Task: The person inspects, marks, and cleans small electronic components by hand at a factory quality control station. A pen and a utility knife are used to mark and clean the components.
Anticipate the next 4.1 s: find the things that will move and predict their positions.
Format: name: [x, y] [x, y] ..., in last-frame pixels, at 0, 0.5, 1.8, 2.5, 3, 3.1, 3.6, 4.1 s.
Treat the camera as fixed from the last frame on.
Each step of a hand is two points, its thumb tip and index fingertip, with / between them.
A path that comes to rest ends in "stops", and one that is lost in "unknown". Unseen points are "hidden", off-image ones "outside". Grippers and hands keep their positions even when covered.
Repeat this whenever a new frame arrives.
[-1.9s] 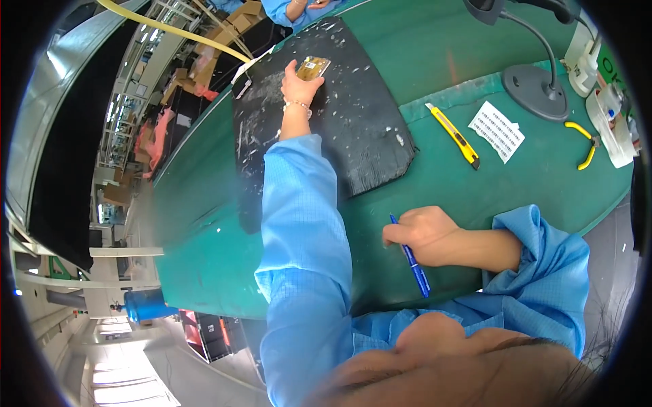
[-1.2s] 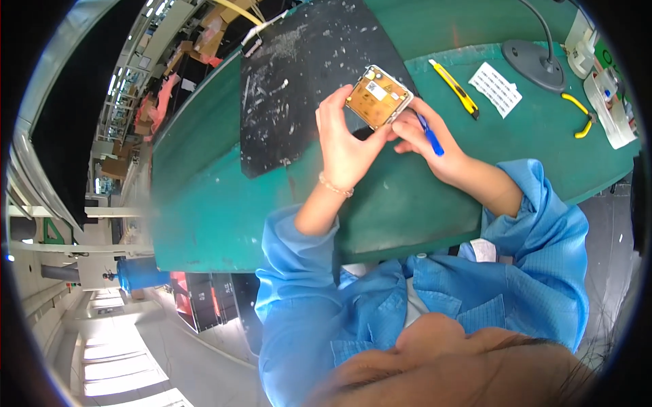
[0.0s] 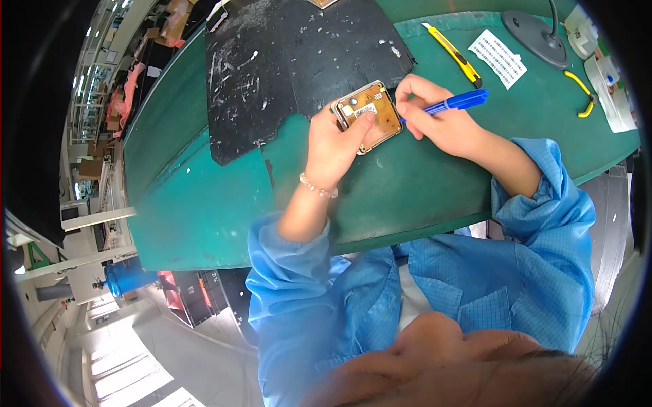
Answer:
blue marker pen: [446, 105] [440, 108] [454, 97] [445, 105] [481, 106] [474, 117] [459, 120] [461, 116]
square control panel with orange circuit board: [367, 117] [366, 118] [382, 121] [380, 121] [405, 139] stops
left hand: [371, 115]/[366, 106] [369, 115]/[364, 106] [387, 116]/[384, 111] [386, 118]/[381, 112] [410, 138]/[403, 125] [413, 140]/[404, 129] stops
right hand: [400, 104]/[405, 113] [394, 108]/[413, 117] [408, 88]/[419, 102] [396, 102]/[408, 111] [420, 88]/[436, 103] [412, 105]/[433, 115] [396, 118]/[422, 120] [396, 114]/[422, 117]

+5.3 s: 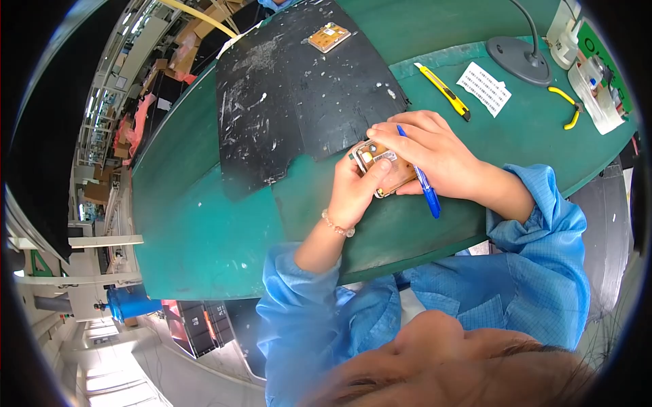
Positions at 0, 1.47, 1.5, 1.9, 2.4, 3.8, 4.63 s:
blue marker pen: [421, 175] [438, 163] [438, 163] [430, 172] [426, 180] [417, 169] [420, 175]
square control panel with orange circuit board: [384, 166] [388, 147] [388, 146] [384, 151] [383, 161] [388, 158] [385, 168]
left hand: [384, 159]/[384, 144] [390, 165]/[374, 126] [391, 166]/[374, 127] [401, 173]/[381, 126] [396, 170]/[383, 132] [386, 161]/[383, 139] [382, 158]/[381, 144]
right hand: [405, 188]/[376, 135] [397, 186]/[391, 102] [396, 187]/[390, 103] [389, 187]/[382, 114] [389, 194]/[380, 133] [401, 182]/[379, 118] [403, 194]/[380, 126]

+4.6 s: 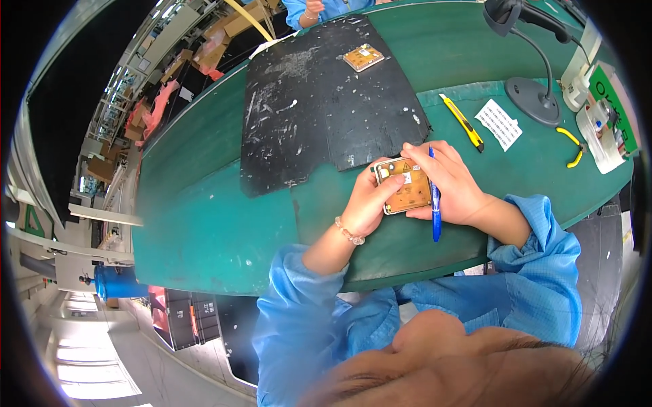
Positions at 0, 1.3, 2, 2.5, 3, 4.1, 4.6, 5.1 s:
blue marker pen: [435, 195] [433, 200] [434, 194] [431, 199] [443, 206] [447, 193] [446, 198] [428, 203]
square control panel with orange circuit board: [403, 185] [402, 189] [402, 183] [398, 188] [417, 130] [469, 48] [462, 61] [286, 165]
right hand: [416, 212]/[407, 146] [413, 215]/[404, 154] [414, 213]/[403, 152] [415, 212]/[402, 153] [418, 202]/[421, 162] [426, 175]/[434, 142] [427, 181]/[429, 152] [417, 200]/[401, 177]

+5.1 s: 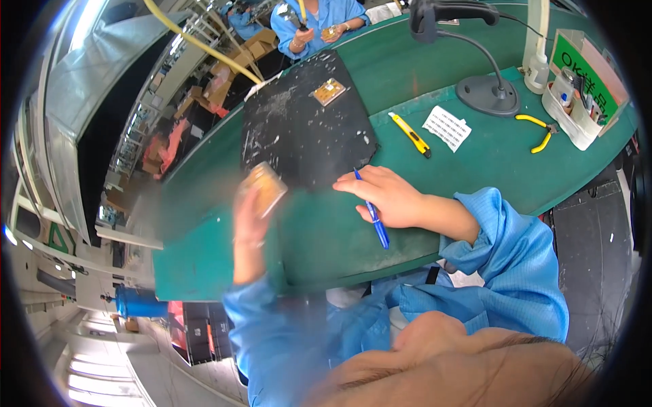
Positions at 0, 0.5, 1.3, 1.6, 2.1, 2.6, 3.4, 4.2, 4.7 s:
blue marker pen: [372, 209] [398, 224] [403, 230] [391, 228] [381, 236] [364, 238] [370, 208] [375, 179] [396, 186]
square control panel with orange circuit board: [264, 189] [264, 333] hidden hidden hidden hidden hidden hidden hidden
square control panel with orange circuit board: [328, 92] [328, 92] [328, 92] [328, 92] [328, 92] [328, 92] [325, 105] [348, 180] [351, 192]
left hand: [256, 187]/[258, 176] [255, 336]/[256, 329] [316, 298]/[317, 301] [322, 306]/[313, 303] [211, 310]/[207, 308] [306, 127]/[291, 103] [319, 117]/[305, 96] [326, 188]/[315, 167] [348, 192]/[347, 176]
right hand: [365, 207]/[341, 189] [383, 208]/[383, 211] [393, 218]/[388, 218] [383, 218]/[380, 218] [375, 226]/[373, 223] [357, 225]/[353, 223] [353, 207]/[352, 202] [358, 184]/[354, 168] [365, 191]/[357, 179]

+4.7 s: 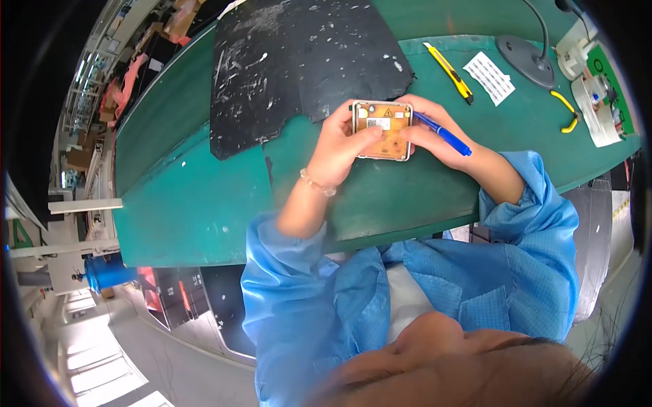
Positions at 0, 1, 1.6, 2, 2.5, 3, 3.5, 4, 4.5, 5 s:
blue marker pen: [441, 132] [444, 130] [448, 126] [450, 130] [465, 122] [463, 128] [460, 133] [494, 127] [424, 152] [435, 142]
square control panel with orange circuit board: [382, 130] [374, 121] [374, 122] [387, 132] [397, 141] [415, 155] [415, 156] [404, 141] [388, 134] [396, 118]
left hand: [379, 129]/[375, 108] [373, 120]/[361, 116] [374, 122]/[361, 117] [388, 134]/[376, 123] [398, 142]/[386, 129] [416, 158]/[403, 142] [417, 158]/[403, 143] [403, 143]/[396, 127] [383, 129]/[378, 114] [375, 117]/[392, 109]
right hand: [402, 131]/[390, 115] [403, 125]/[419, 130] [406, 119]/[420, 126] [409, 117]/[419, 124] [422, 104]/[432, 115] [410, 117]/[430, 127] [411, 120]/[432, 129] [469, 83]/[441, 73] [407, 160]/[386, 100] [401, 165]/[402, 72]

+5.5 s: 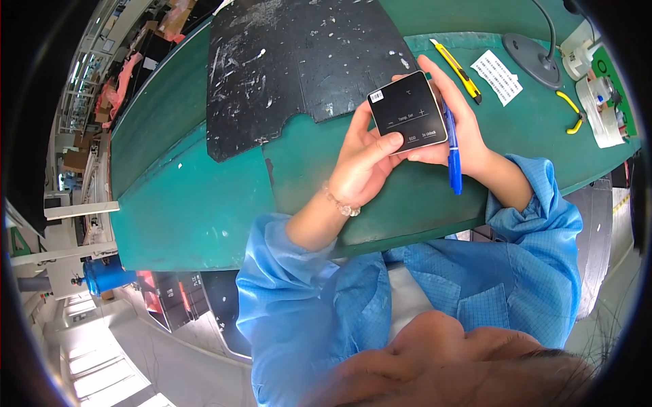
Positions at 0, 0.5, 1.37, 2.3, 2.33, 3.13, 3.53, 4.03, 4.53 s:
blue marker pen: [451, 142] [457, 141] [444, 155] [445, 166] [448, 165] [453, 151] [431, 166] [431, 155] [432, 163]
square control panel with orange circuit board: [407, 113] [405, 114] [399, 127] [399, 135] [402, 134] [413, 121] [400, 143] [403, 149] [398, 149]
left hand: [401, 133]/[390, 96] [395, 135]/[380, 98] [418, 149]/[400, 96] [396, 131]/[389, 100] [392, 130]/[384, 99] [366, 130]/[359, 103] [408, 266]/[396, 256] [437, 221]/[401, 224] [487, 235]/[448, 221]
right hand: [407, 163]/[422, 57] [412, 158]/[423, 57] [403, 163]/[414, 72] [401, 172]/[414, 82] [405, 173]/[420, 81] [413, 167]/[419, 65] [410, 169]/[396, 88] [415, 176]/[386, 104] [423, 171]/[391, 98]

